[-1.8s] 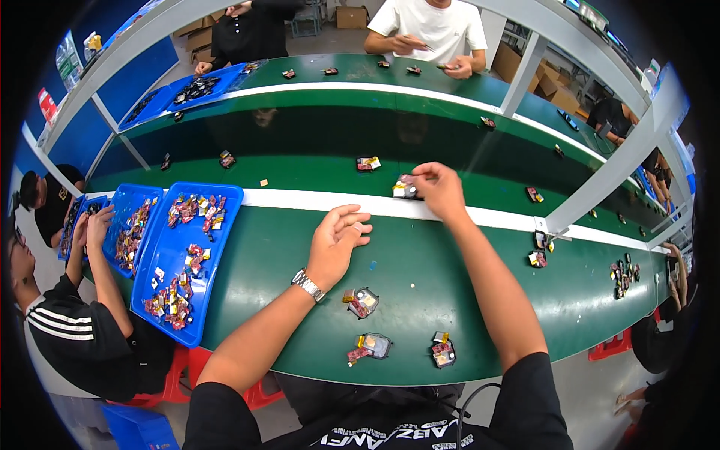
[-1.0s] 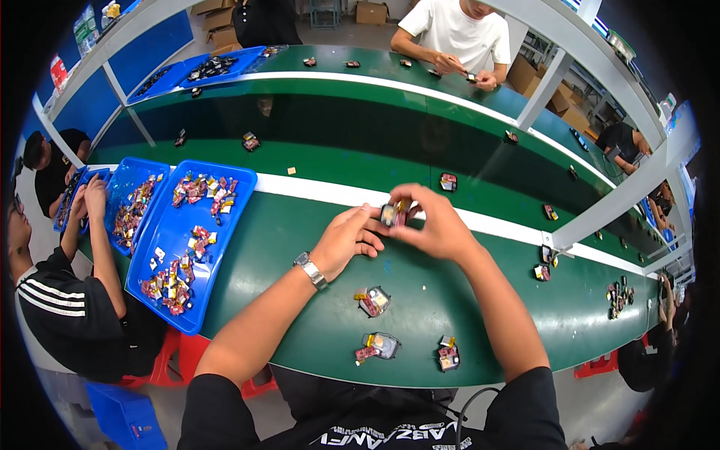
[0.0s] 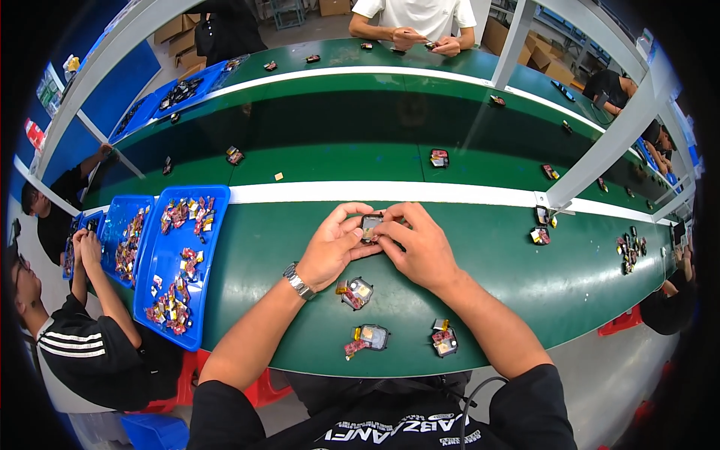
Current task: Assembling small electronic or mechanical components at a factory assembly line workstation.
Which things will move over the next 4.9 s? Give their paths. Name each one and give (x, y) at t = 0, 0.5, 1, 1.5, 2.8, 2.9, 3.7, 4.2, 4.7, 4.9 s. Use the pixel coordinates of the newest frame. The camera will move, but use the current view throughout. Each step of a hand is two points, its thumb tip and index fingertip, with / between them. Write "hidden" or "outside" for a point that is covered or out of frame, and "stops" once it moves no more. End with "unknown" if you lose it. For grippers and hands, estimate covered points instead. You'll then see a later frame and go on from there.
black casing with red circuit board: (371, 228) (377, 231) (381, 233) (381, 230) (382, 231) (382, 232) (384, 239) (388, 158) (403, 159) (403, 159)
black casing with red circuit board: (234, 156) (234, 156) (234, 156) (234, 156) (234, 156) (234, 156) (234, 156) (234, 156) (234, 156) (309, 148)
left hand: (364, 228)/(371, 210) (370, 237)/(375, 217) (364, 232)/(374, 217) (357, 229)/(366, 216) (361, 229)/(367, 215) (361, 230)/(369, 215) (370, 235)/(373, 226) (330, 205)/(331, 191) (294, 143)/(294, 126) (306, 145)/(311, 134)
right hand: (383, 238)/(384, 232) (380, 238)/(379, 232) (378, 241)/(375, 234) (371, 241)/(365, 232) (379, 233)/(381, 221) (380, 230)/(384, 218) (381, 234)/(383, 223) (384, 150)/(393, 145) (412, 190)/(411, 181) (410, 193)/(408, 186)

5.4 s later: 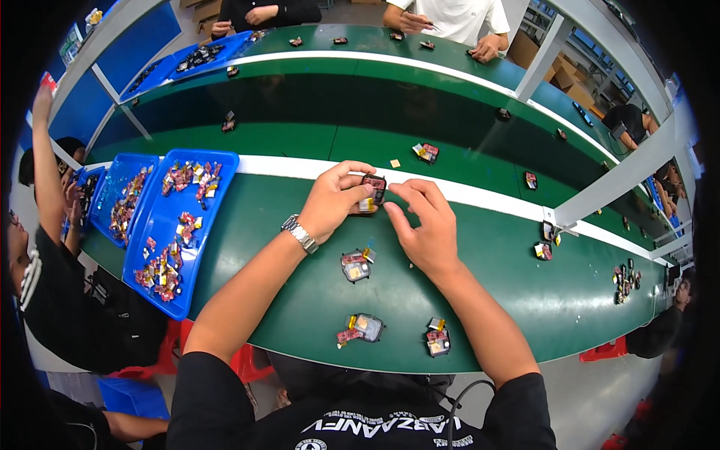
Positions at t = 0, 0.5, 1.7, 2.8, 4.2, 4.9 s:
black casing with red circuit board: (372, 191) (393, 206) (419, 213) (434, 213) (429, 208) (413, 206)
left hand: (370, 187)/(373, 171) (384, 210)/(395, 191) (383, 210)/(393, 198) (376, 207)/(376, 200) (370, 203)/(375, 193) (373, 205)/(379, 194)
right hand: (391, 208)/(395, 188) (396, 212)/(399, 199) (395, 224)/(395, 218) (388, 215)/(386, 210) stops

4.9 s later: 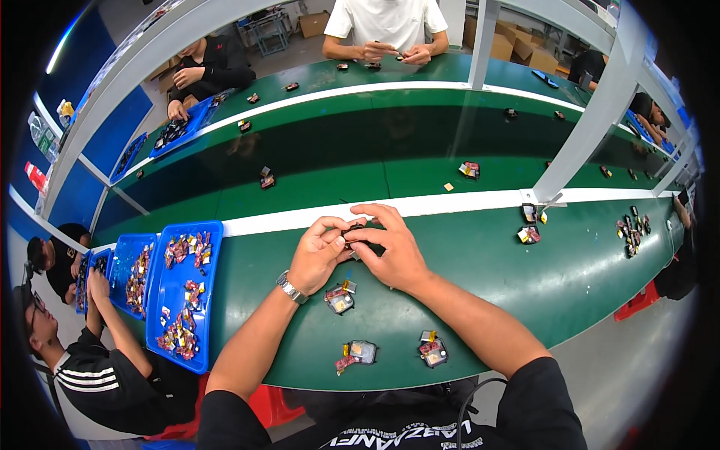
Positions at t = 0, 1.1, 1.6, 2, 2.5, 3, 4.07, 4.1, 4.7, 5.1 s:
black casing with red circuit board: (356, 236) (336, 239) (335, 246) (368, 182) (394, 179) stops
black casing with red circuit board: (267, 178) (267, 178) (267, 178) (267, 178) (295, 187) (297, 261) (330, 256) (331, 255) (336, 254) (339, 250)
left hand: (342, 238)/(346, 226) (353, 232)/(357, 221) (351, 233)/(353, 223) (307, 198)/(292, 195) (321, 191)/(311, 174) (347, 265)/(349, 230) (348, 252)/(357, 237) (349, 252)/(357, 237) (346, 250)/(351, 235) (342, 248)/(348, 235)
right hand: (358, 247)/(352, 237) (361, 239)/(363, 227) (362, 235)/(361, 227) (383, 171)/(387, 165) (382, 226)/(380, 214) (359, 254)/(348, 233) (360, 262)/(356, 256) (359, 261)/(355, 255) (356, 259)/(355, 255) (356, 257)/(352, 250)

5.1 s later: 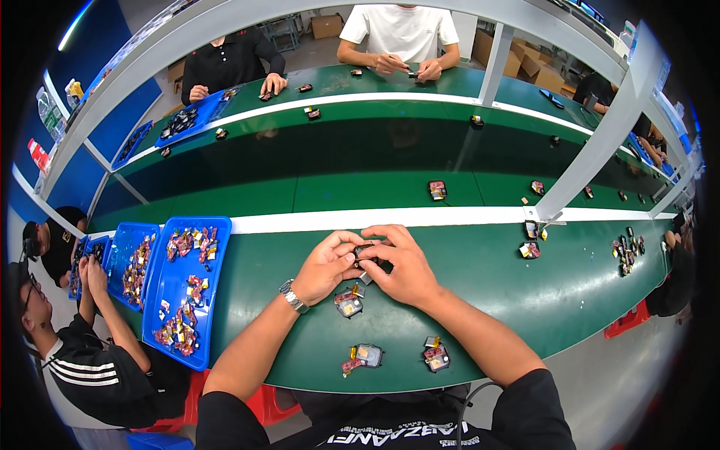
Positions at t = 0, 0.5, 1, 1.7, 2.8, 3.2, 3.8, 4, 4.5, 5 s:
black casing with red circuit board: (363, 256) (362, 252) (361, 252) (360, 249) (362, 258) (370, 201) (400, 169) stops
black casing with red circuit board: (349, 303) (349, 303) (349, 303) (349, 303) (349, 303) (349, 303) (349, 303) (354, 299) (373, 250) (364, 254)
left hand: (354, 254)/(360, 242) (354, 252)/(357, 239) (352, 251)/(354, 238) (349, 249)/(352, 234) (357, 247)/(360, 242) (334, 226)/(333, 213) (344, 237)/(349, 235) (348, 242)/(354, 238) (360, 251)/(372, 239) (357, 251)/(366, 239)
right hand: (367, 263)/(364, 256) (365, 260)/(358, 251) (362, 265)/(355, 253) (365, 258)/(359, 249) (367, 253)/(366, 240) (376, 192)/(374, 188) (357, 307)/(344, 278) (364, 316)/(349, 283) (373, 266)/(376, 235) (375, 268)/(365, 256)

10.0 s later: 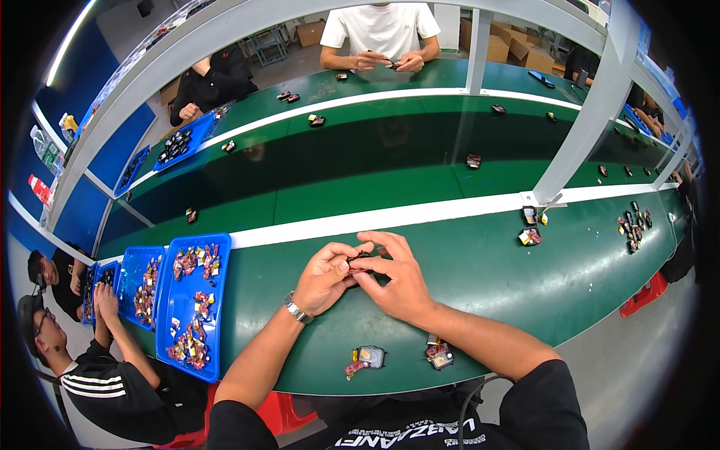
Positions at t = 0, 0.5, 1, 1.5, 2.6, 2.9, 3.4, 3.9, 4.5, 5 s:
right hand: (361, 273)/(356, 262) (364, 274)/(357, 263) (367, 263)/(365, 255) (374, 259)/(370, 250) (371, 265)/(360, 259) (367, 264)/(359, 256) (362, 261)/(357, 250) (364, 261)/(363, 244) stops

